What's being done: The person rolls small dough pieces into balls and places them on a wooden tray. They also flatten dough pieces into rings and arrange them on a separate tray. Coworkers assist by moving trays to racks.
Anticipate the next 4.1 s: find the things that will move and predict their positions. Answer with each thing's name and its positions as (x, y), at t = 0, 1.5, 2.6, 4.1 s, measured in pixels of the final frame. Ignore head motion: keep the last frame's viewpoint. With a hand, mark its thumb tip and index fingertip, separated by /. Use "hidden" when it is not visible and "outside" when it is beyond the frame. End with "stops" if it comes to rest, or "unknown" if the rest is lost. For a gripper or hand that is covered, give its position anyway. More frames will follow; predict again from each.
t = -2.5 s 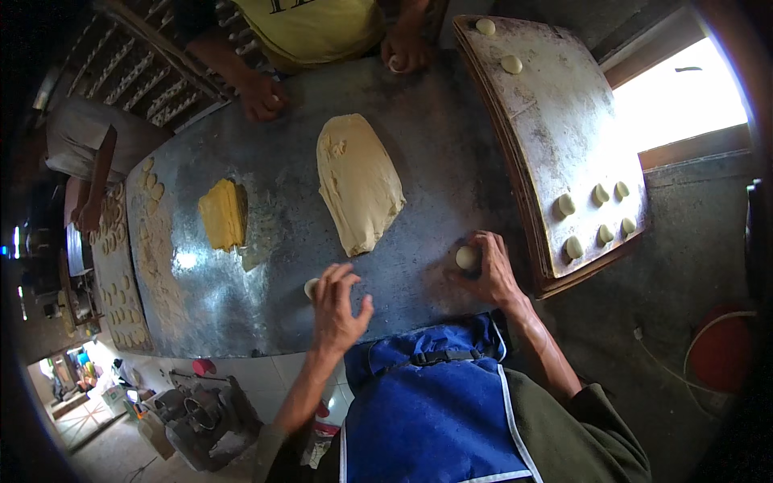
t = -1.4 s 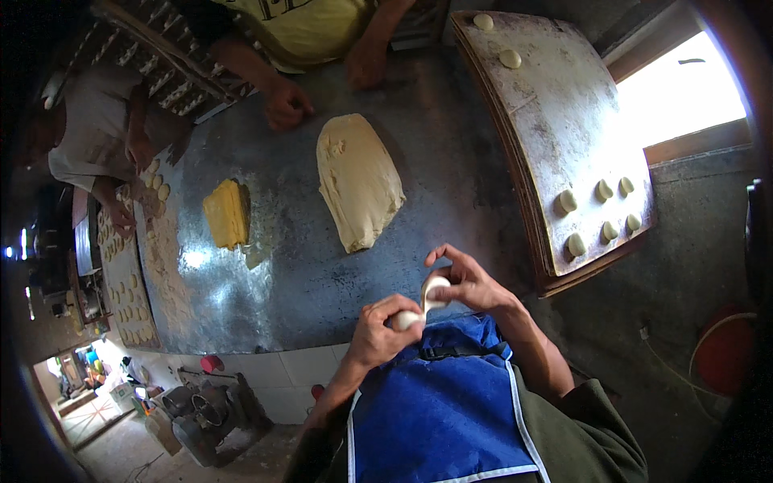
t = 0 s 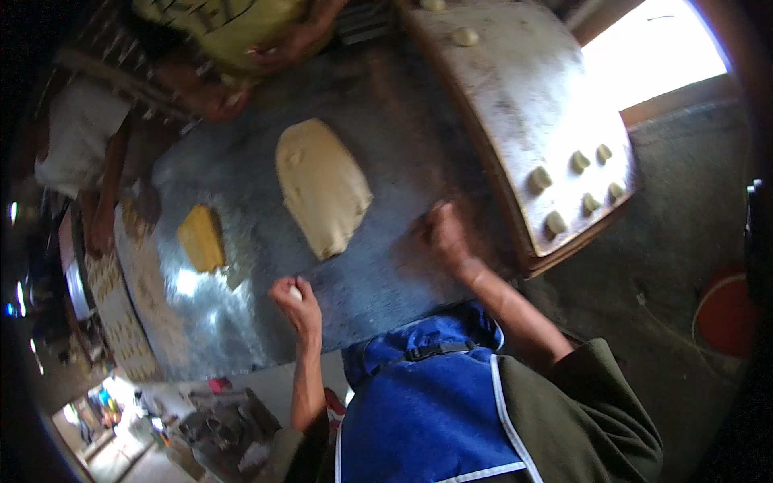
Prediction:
small dough ball: (295, 292) (625, 145) stops
small dough ball: hidden hidden (361, 267) (419, 270)
left hand: (303, 289)/(291, 291) (368, 233)/(325, 216) (355, 246)/(362, 252) (329, 276)/(313, 277)
right hand: (435, 233)/(439, 231) (504, 245)/(440, 273) (335, 293)/(318, 272) (404, 272)/(403, 247)

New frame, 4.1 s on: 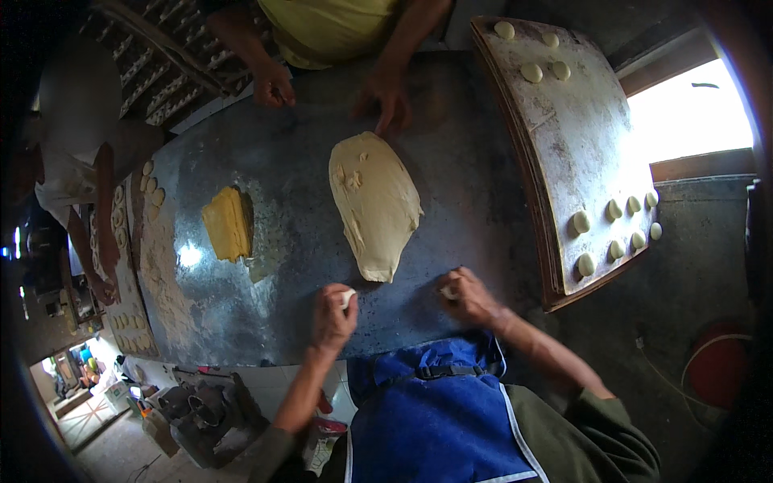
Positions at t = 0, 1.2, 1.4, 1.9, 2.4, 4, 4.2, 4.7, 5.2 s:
small dough ball: (347, 297) (312, 297) (322, 311) (560, 130) stops
small dough ball: (449, 291) (467, 275) (470, 272) (542, 209) (571, 177) stops
small dough ball: hidden hidden hidden hidden hidden (438, 351) (360, 331) (327, 304) (318, 274)
small dough ball: hidden hidden hidden hidden hidden (369, 284) (384, 286) (440, 294) hidden
left hand: (361, 285)/(346, 284) (324, 294)/(313, 295) (330, 305)/(326, 300) (544, 145)/(573, 106) (438, 260)/(420, 228) (417, 354)/(416, 349) (360, 332)/(358, 320) (346, 288)/(326, 287) (334, 280)/(316, 278)
right hand: (433, 291)/(436, 267) (458, 258)/(466, 252) (462, 268)/(470, 263) (543, 227)/(577, 192) (532, 269)/(585, 226) (365, 306)/(372, 295) (428, 311)/(426, 293) (426, 296)/(437, 276) (424, 271)/(435, 259)

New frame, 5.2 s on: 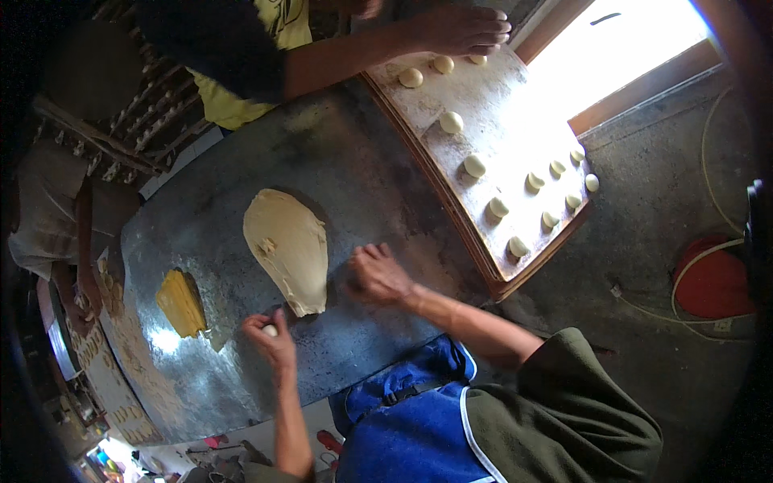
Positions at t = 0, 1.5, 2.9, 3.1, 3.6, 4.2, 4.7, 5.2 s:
small dough ball: (271, 330) (285, 359) (279, 336) (310, 354) (287, 347) (394, 207) (490, 108) (490, 108)
small dough ball: hidden (408, 294) (397, 279) (401, 313) (409, 294) (419, 265) (510, 144) (510, 144)
left hand: (287, 331)/(270, 333) (297, 356)/(279, 350) (298, 330)/(287, 335) (310, 336)/(299, 338) (296, 345)/(285, 347) (383, 231)/(402, 216) (461, 175)/(466, 133) (293, 283)/(276, 263)
right hand: (363, 300)/(371, 287) (394, 290)/(397, 280) (379, 296)/(382, 280) (381, 304)/(384, 289) (387, 295)/(390, 286) (437, 273)/(440, 257) (492, 227)/(526, 183) (354, 316)/(346, 304)

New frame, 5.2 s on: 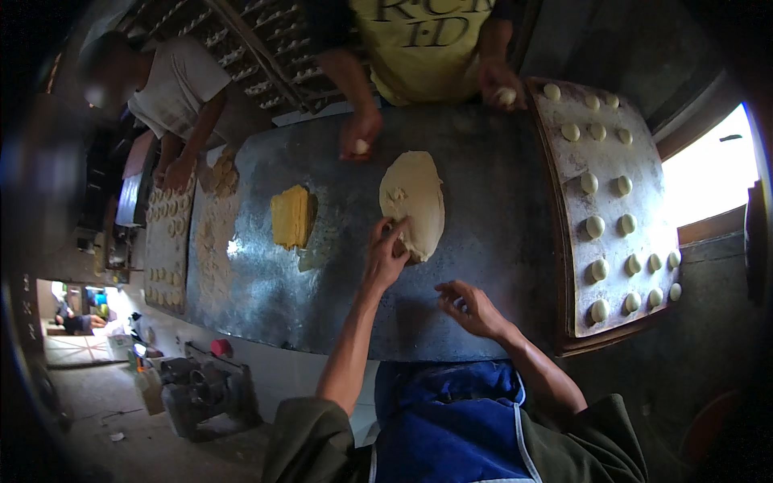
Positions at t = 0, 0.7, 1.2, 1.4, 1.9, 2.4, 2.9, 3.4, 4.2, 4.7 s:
small dough ball: hidden hidden hidden (463, 348) (422, 329) (389, 313) (364, 289) (384, 303) (417, 282) (646, 193)
small dough ball: hidden (438, 294) (369, 275) (377, 277) (415, 297) (452, 315) (495, 290) hidden hidden (663, 226)
left hand: (402, 251)/(398, 227) (431, 243)/(437, 256) (418, 303)/(411, 300) (442, 342)/(435, 344) (379, 276)/(365, 268) (395, 296)/(382, 288) (385, 289)/(372, 287) (384, 293)/(374, 289) (409, 295)/(431, 287) (639, 194)/(666, 173)
right hand: (442, 302)/(440, 290) (429, 315)/(435, 318) (360, 278)/(357, 274) (380, 277)/(381, 280) (449, 297)/(460, 268) (450, 307)/(456, 288) (470, 292)/(475, 272) (467, 290)/(476, 272) (484, 317)/(480, 300) (657, 231)/(704, 232)

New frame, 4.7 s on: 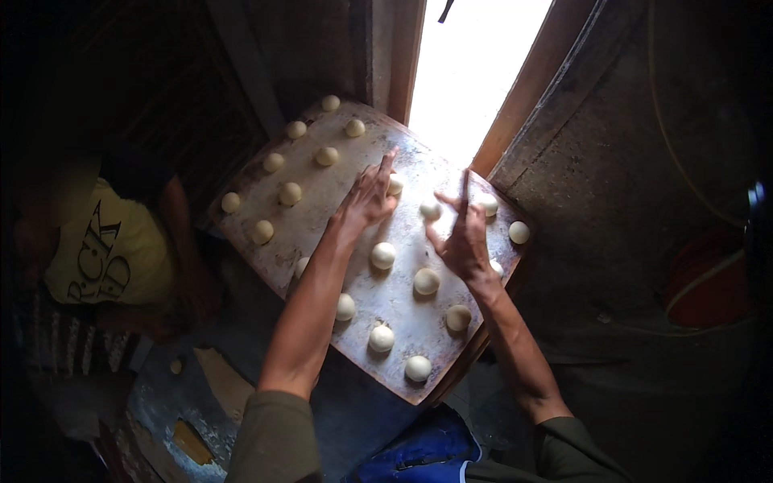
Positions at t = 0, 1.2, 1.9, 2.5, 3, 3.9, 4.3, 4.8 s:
large pale dough slab: (225, 382) (237, 401) stops
small dough ball: (395, 185) (370, 208) stops
small dough ball: (430, 209) (410, 234) stops
small dough ball: hidden hidden (322, 434) (296, 452) (275, 465) (264, 446) (277, 462) (326, 473)
small dough ball: hidden (313, 435) hidden hidden (360, 405) (349, 395) (344, 391) (356, 440)
left hand: (388, 196)/(395, 145) (294, 448)/(317, 449) (296, 421)/(308, 418) (280, 465)/(277, 464) (275, 453)/(265, 458) (271, 445)/(262, 449) (276, 460)/(268, 460) (330, 477)/(321, 471)
right hand: (425, 225)/(481, 169) (284, 435)/(294, 444) (247, 456)/(256, 453) (361, 431)/(349, 423) (337, 416)/(334, 400) (318, 411)/(314, 399) (337, 399)/(331, 390) (341, 448)/(338, 441)

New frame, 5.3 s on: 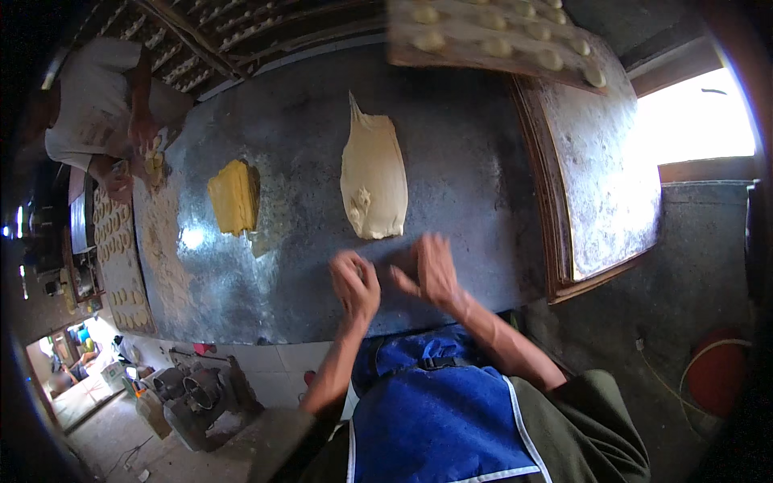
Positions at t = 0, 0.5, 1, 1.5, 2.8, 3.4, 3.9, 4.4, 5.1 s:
large pale dough slab: (374, 175) (374, 175) (374, 175) (374, 175) (374, 175) (374, 179) (371, 193) stops
small dough ball: (365, 296) (328, 278) (330, 267) (314, 288) (591, 199) stops
small dough ball: (456, 280) (466, 265) (478, 257) (489, 250) (595, 252) stops
small dough ball: hidden hidden hidden hidden hidden hidden (384, 289) (373, 313) (322, 247)
small dough ball: hidden hidden hidden hidden hidden hidden (345, 257) (411, 251) (467, 245)
left hand: (363, 259)/(346, 258) (347, 261)/(337, 261) (331, 262)/(322, 262) (326, 292)/(319, 282) (374, 241)/(351, 211) (385, 242)/(405, 251) (387, 250)/(392, 255) (373, 318)/(377, 319) (342, 251)/(327, 251)
right hand: (414, 266)/(433, 243) (438, 259)/(446, 240) (458, 237)/(465, 227) (476, 252)/(485, 246) (479, 278)/(442, 281) (392, 264)/(398, 264) (336, 269)/(323, 243) (416, 281)/(411, 266) (448, 273)/(459, 253)

